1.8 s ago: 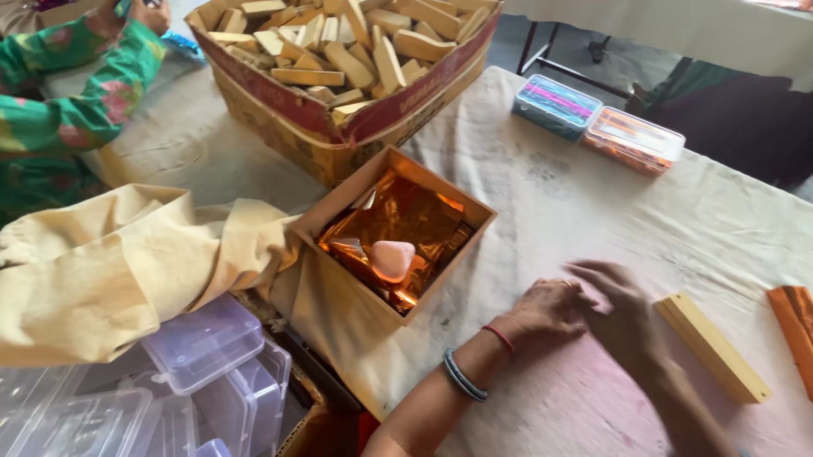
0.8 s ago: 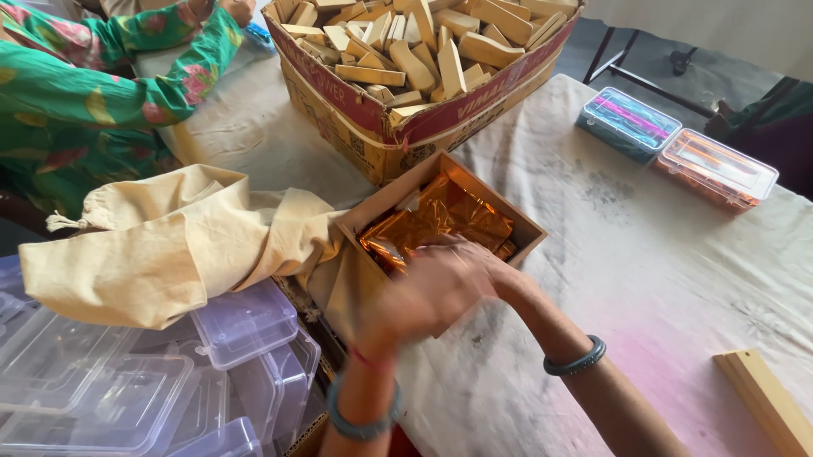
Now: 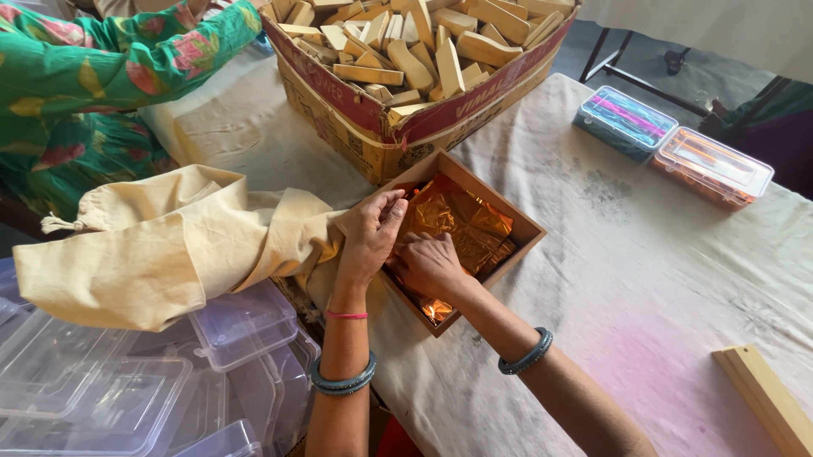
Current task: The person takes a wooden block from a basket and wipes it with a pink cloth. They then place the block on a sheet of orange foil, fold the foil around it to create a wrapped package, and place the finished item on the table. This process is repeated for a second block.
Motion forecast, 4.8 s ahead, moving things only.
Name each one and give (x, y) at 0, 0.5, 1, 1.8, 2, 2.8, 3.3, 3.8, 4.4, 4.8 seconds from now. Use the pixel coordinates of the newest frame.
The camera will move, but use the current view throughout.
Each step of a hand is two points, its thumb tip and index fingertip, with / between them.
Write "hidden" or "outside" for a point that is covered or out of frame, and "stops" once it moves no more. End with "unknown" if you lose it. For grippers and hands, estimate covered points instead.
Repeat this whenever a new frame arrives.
orange foil sheet with silver back: (455, 228) (447, 227) (457, 219) (469, 219) (469, 217) (468, 217) (508, 210) (616, 312) (698, 407) (712, 439)
pale pink stone: hidden (434, 265) (434, 265) (434, 265) (434, 265) (430, 249) (429, 248) (436, 258) stops
left hand: (402, 201)/(402, 192) (426, 207)/(423, 203) (442, 211)/(438, 182) (451, 202)/(450, 193) (451, 199)/(448, 193) (437, 262)/(419, 230) (441, 265)/(419, 223) (580, 307)/(575, 301) (589, 304)/(636, 335) (608, 348)/(610, 350)
right hand: (393, 263)/(403, 261) (455, 243)/(457, 218) (465, 242)/(460, 227) (476, 214)/(484, 191) (467, 216)/(486, 192) (497, 201)/(499, 202) (594, 199)/(591, 196) (667, 287)/(656, 283) (643, 419)/(644, 414) outside/(672, 444)

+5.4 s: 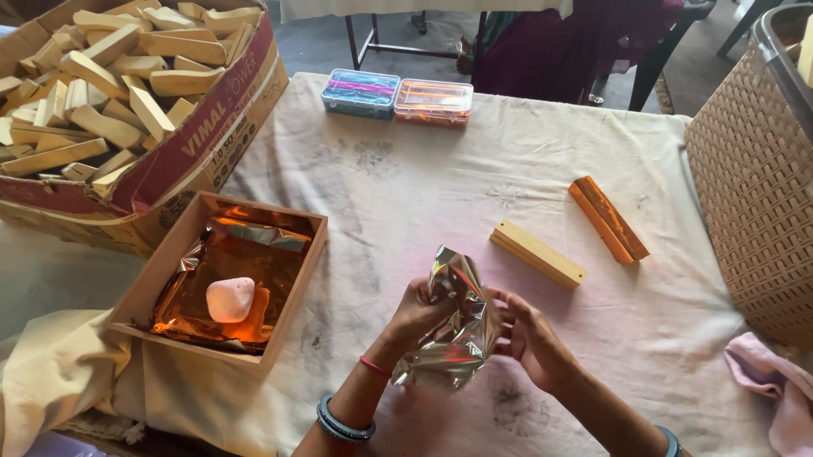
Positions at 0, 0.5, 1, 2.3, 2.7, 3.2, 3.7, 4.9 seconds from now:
orange foil sheet with silver back: (455, 324) (468, 300) (460, 299) (468, 302) (471, 284) (470, 281) (469, 297) (461, 304)
wooden block: (537, 254) (537, 254) (537, 254) (537, 254) (537, 247) (536, 246) (565, 243) (480, 246)
left hand: (459, 301)/(467, 297) (442, 282)/(437, 291) (420, 270)/(424, 251) (499, 314)/(487, 258) (467, 290)/(499, 266) (469, 294)/(499, 270) (492, 319)/(500, 267) (500, 348)/(502, 293)
right hand: (516, 294)/(484, 293) (516, 288)/(509, 280) (484, 306)/(491, 263) (501, 368)/(486, 355) (541, 262)/(545, 233) (536, 264)/(538, 233) (564, 263)/(573, 233) (485, 256)/(482, 227)

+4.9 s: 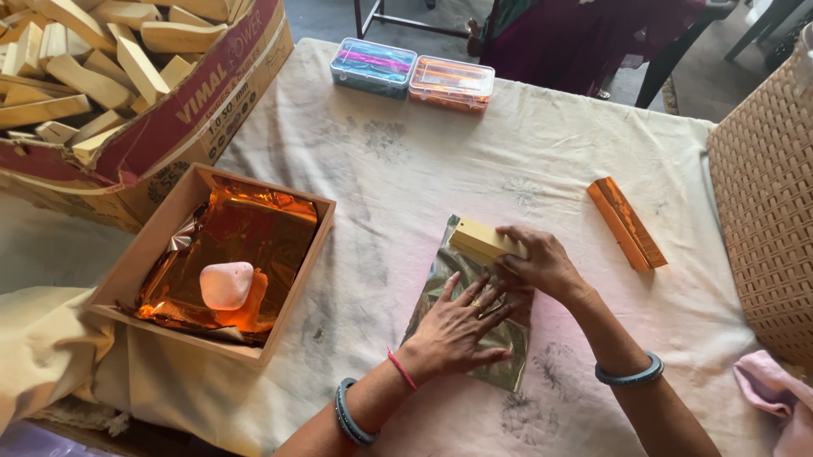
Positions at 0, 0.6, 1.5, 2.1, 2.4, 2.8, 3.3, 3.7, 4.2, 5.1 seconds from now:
wooden block: (493, 246) (487, 248) (485, 256) (486, 256) (486, 257) stops
left hand: (511, 356)/(517, 298) (511, 359)/(513, 301) (509, 356)/(517, 302) (510, 358)/(515, 304) (512, 357)/(517, 303) (510, 357)/(518, 303) (511, 356)/(515, 299) (510, 357)/(513, 298) (511, 356)/(517, 295) (474, 269)/(477, 249)
right hand: (499, 258)/(498, 227) (493, 264)/(491, 234) (491, 273)/(489, 239) (489, 273)/(489, 239) (489, 272)/(489, 240) (490, 273)/(487, 242) (500, 252)/(500, 231) (500, 249)/(507, 229) (505, 248)/(506, 243) (497, 271)/(497, 258)

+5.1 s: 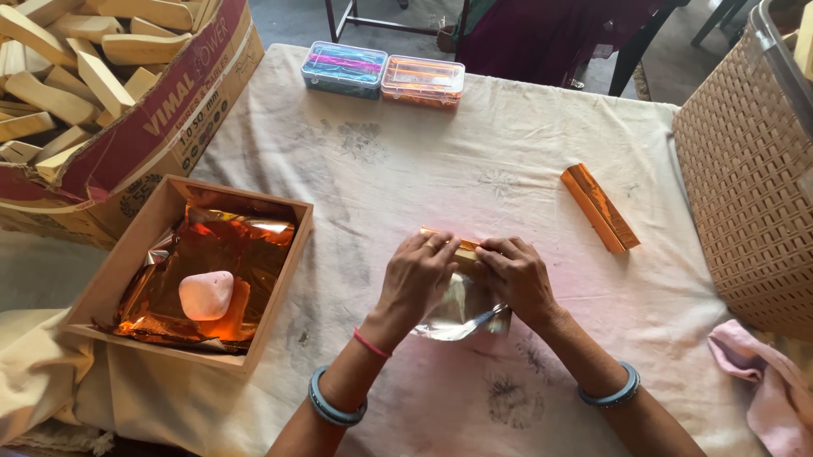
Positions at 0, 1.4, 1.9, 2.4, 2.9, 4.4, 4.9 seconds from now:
orange foil sheet with silver back: (462, 289) (471, 294) (473, 295) (464, 301) stops
left hand: (456, 263)/(458, 243) (456, 264)/(464, 242) (457, 274)/(463, 246) (499, 364)/(482, 308) (485, 379)/(475, 341) (453, 285)/(459, 241) (453, 272)/(455, 244)
right hand: (479, 264)/(478, 251) (491, 252)/(496, 252) (490, 259)/(486, 246) (490, 264)/(485, 254) (488, 274)/(488, 258) (489, 281)/(492, 255) (493, 282)/(495, 253)

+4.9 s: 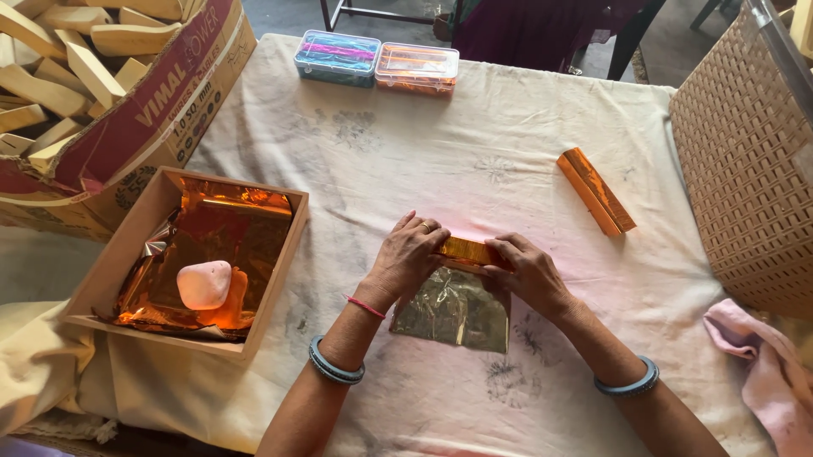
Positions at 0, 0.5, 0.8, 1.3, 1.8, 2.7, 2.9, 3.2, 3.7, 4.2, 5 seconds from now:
orange foil sheet with silver back: (455, 292) (460, 290) (460, 290) (457, 289) (454, 291) (454, 275) (453, 282) (454, 279) (454, 292) (451, 299) (453, 299)
wooden block: (464, 254) (464, 260) (464, 262) (462, 260) (452, 262) (455, 269) (454, 275) (453, 278) (453, 286) (451, 292) (453, 294)
left hand: (445, 261)/(447, 233) (434, 252)/(445, 235) (438, 260)/(446, 241) (446, 273)/(439, 229) (428, 277)/(414, 229) (436, 277)/(437, 253) (430, 284)/(433, 262) (455, 335)/(440, 293) (429, 331)/(435, 329) (428, 339)/(434, 332) (441, 299)/(430, 275)
right hand: (485, 270)/(487, 242) (477, 275)/(484, 241) (481, 272)/(474, 243) (479, 273)/(472, 246) (476, 282)/(468, 257) (478, 271)/(473, 257) (473, 280)/(467, 263) (476, 288)/(470, 268) (474, 300)/(473, 277) (475, 307)/(473, 277) (481, 311)/(478, 282)

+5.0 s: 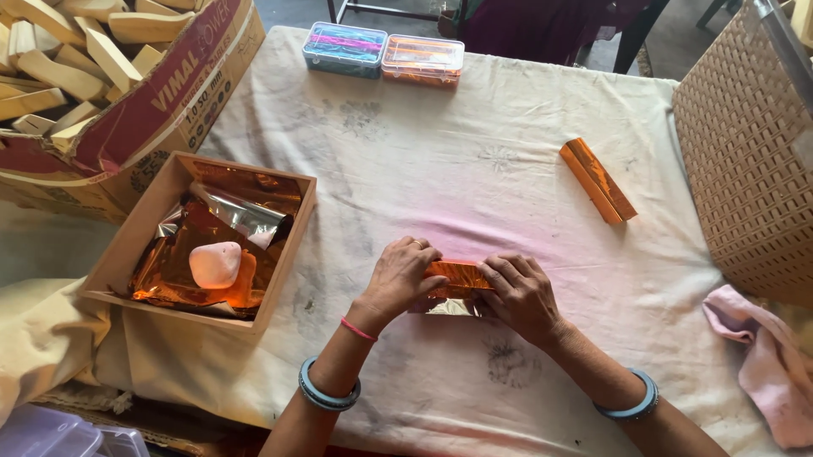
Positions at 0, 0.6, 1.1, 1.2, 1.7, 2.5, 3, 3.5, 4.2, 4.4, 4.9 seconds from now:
orange foil sheet with silver back: (457, 282) (458, 287) (455, 293) (454, 296) (460, 303) (538, 188) (561, 182) (568, 185) stops
wooden block: (457, 277) (458, 283) (455, 293) (454, 296) (460, 303) (538, 188) (561, 182) (568, 185) stops
left hand: (445, 282)/(435, 259) (439, 293)/(436, 270) (437, 301)/(435, 286) (435, 309)/(431, 290) (463, 341)/(453, 312) (472, 399)/(470, 396) (472, 395)/(468, 392) (474, 395)/(468, 390) (513, 298)/(510, 291) (510, 290)/(508, 287) (504, 295)/(505, 291)
right hand: (484, 293)/(482, 265) (478, 301)/(474, 268) (479, 314)/(475, 287) (479, 319)/(473, 292) (483, 320)/(478, 288) (540, 215)/(560, 193) (559, 206)/(573, 185) (600, 224)/(617, 206) (598, 300)/(603, 287) (622, 323)/(621, 312) outside

